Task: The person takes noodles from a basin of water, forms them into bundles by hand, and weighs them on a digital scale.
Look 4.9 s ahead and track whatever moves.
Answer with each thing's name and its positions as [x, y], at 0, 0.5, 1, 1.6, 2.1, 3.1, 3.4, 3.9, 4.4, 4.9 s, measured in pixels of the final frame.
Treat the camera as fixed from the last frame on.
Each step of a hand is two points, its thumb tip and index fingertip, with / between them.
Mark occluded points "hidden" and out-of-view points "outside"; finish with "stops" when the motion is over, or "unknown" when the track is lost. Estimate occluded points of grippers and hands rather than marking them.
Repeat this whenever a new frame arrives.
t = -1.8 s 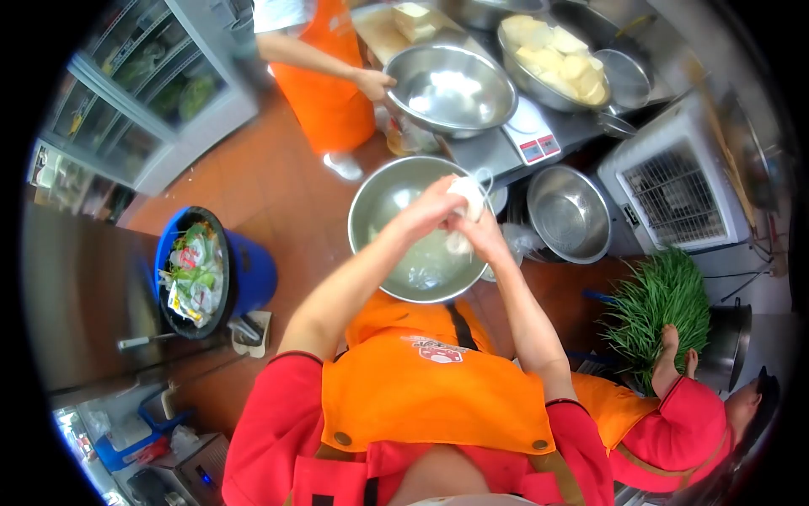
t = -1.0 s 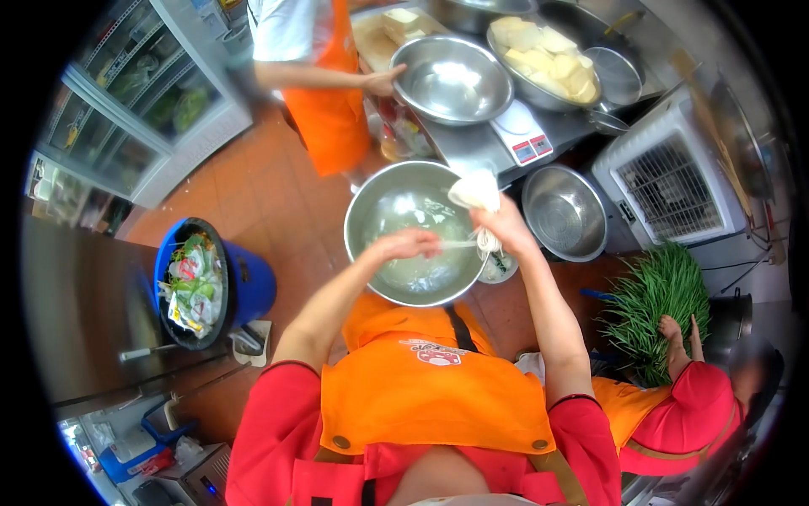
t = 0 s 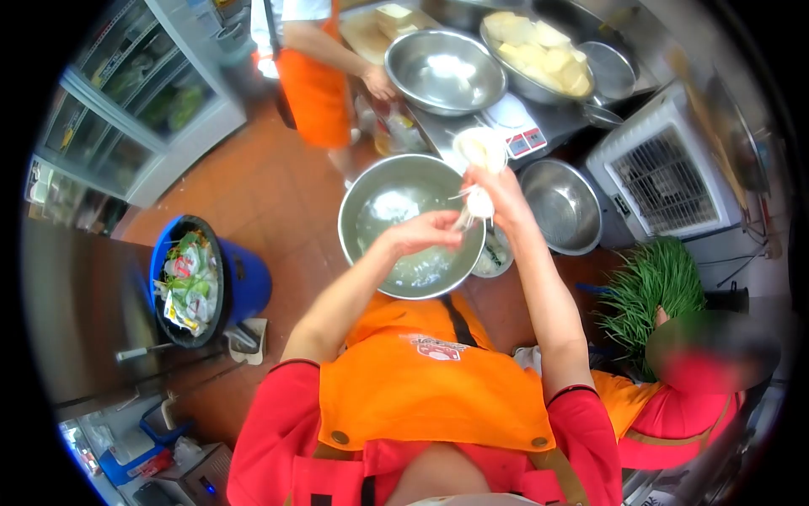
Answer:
bundle of white noodles: [480, 171] [460, 207] [455, 213] [455, 213] [460, 215] [502, 250] [500, 241] [448, 204] [462, 213] [448, 181]
left hand: [462, 235]/[476, 224] [459, 230]/[459, 236] [455, 235]/[457, 234] [434, 199]/[443, 193] [448, 210]/[455, 201] [406, 276]/[407, 276] [410, 235]/[410, 241] [422, 212]/[423, 214] [391, 207]/[395, 206] [437, 203]/[452, 189]
right hand: [470, 171]/[467, 167] [459, 222]/[456, 199] [457, 233]/[459, 213] [442, 223]/[447, 203] [453, 225]/[450, 214] [486, 250]/[488, 241] [485, 243]/[485, 234] [436, 216]/[430, 202] [448, 228]/[443, 216] [437, 198]/[432, 192]

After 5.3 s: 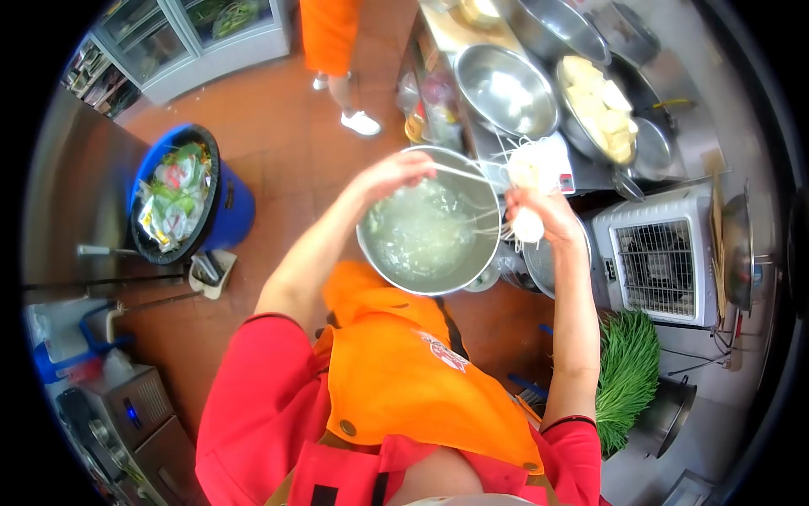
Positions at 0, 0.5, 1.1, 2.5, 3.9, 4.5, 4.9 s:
bundle of white noodles: [530, 185] [517, 187] [497, 189] [445, 235] [465, 226] [474, 199] [471, 202]
left hand: [432, 166]/[433, 175] [444, 211]/[451, 187] [458, 232]/[463, 233] [461, 214]/[450, 218] [475, 209]/[477, 210] [474, 203]/[478, 192] [470, 225]/[468, 222]
right hand: [514, 196]/[511, 184] [504, 199]/[499, 190] [496, 198]/[493, 192] [454, 244]/[448, 225] [470, 242]/[468, 218] [480, 215]/[475, 193] [476, 222]/[485, 204]

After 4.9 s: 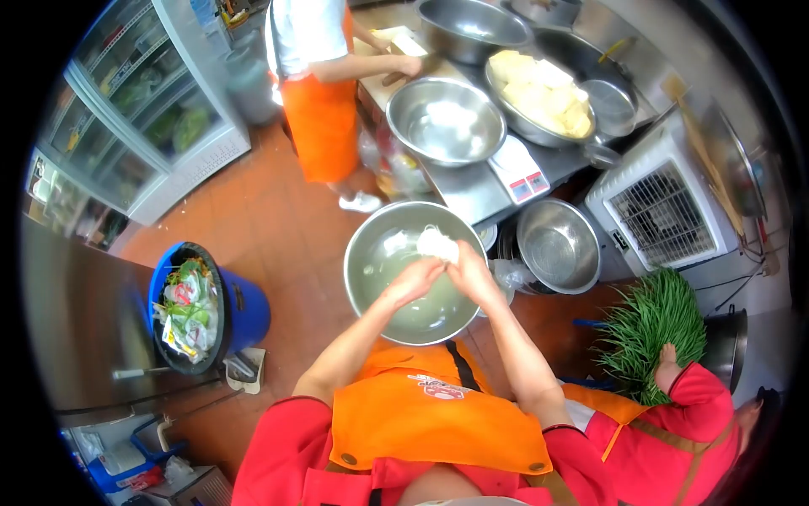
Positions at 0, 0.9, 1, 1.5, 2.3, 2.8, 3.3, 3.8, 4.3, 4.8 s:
bundle of white noodles: [440, 248] [481, 260] [490, 256] [491, 299] [495, 305] [509, 267] [470, 270] [459, 269] [489, 247] [479, 230]
left hand: [445, 270]/[444, 267] [422, 280]/[421, 280] [414, 275]/[411, 266] [428, 280]/[432, 255] [413, 309]/[412, 309] [446, 271]/[443, 272] [433, 256]/[432, 257] [423, 239]/[426, 244] [436, 265]/[436, 266] [453, 246]/[467, 253]
right hand: [451, 264]/[455, 244] [476, 270]/[477, 255] [483, 267]/[486, 252] [485, 309]/[490, 292] [490, 320]/[493, 299] [502, 279]/[500, 259] [470, 287]/[462, 261] [458, 287]/[454, 264] [488, 264]/[478, 245] [478, 242]/[470, 231]

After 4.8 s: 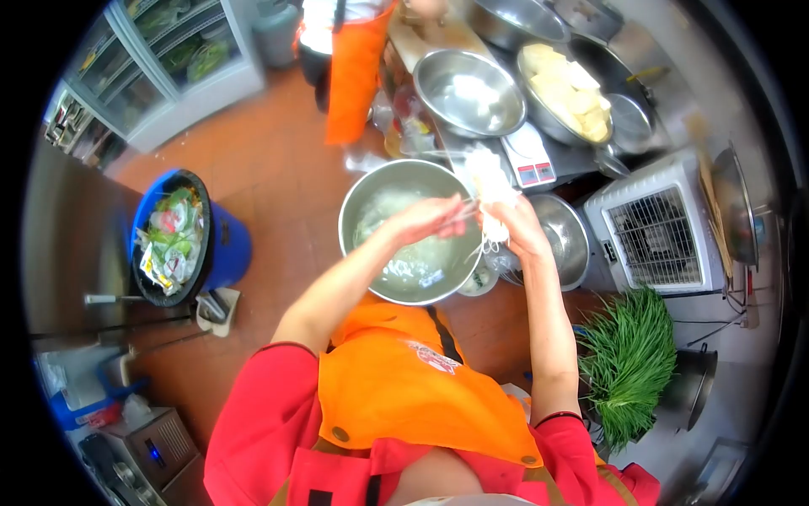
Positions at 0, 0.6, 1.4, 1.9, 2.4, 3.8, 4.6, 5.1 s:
bundle of white noodles: [490, 192] [479, 195] [449, 236] [445, 253] [451, 210] [542, 180] [565, 189] [547, 134]
left hand: [460, 204]/[472, 215] [467, 214]/[467, 224] [461, 223]/[457, 228] [459, 233]/[455, 234] [449, 217]/[453, 209] [507, 214]/[505, 214] [525, 144]/[511, 148] [518, 190]/[512, 189]
right hand: [487, 203]/[481, 192] [478, 209]/[483, 193] [467, 238]/[472, 221] [464, 255]/[466, 238] [458, 223]/[473, 215] [548, 194]/[545, 177] [564, 196]/[563, 184] [555, 144]/[553, 130]

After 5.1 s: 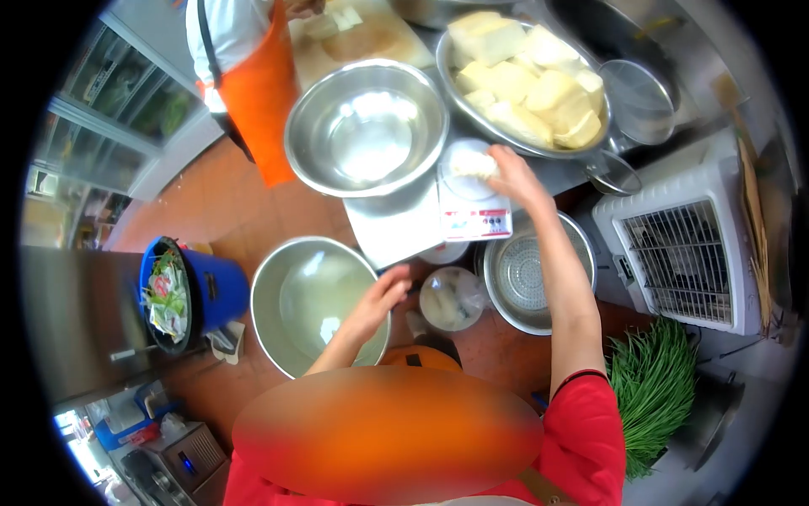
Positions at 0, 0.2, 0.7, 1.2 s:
left hand: [402, 285]/[408, 271] [372, 335]/[377, 323] [347, 341]/[354, 330] [354, 339]/[361, 330]
right hand: [491, 177]/[488, 155] [486, 174]/[479, 151] [486, 183]/[482, 143] [502, 193]/[500, 151]

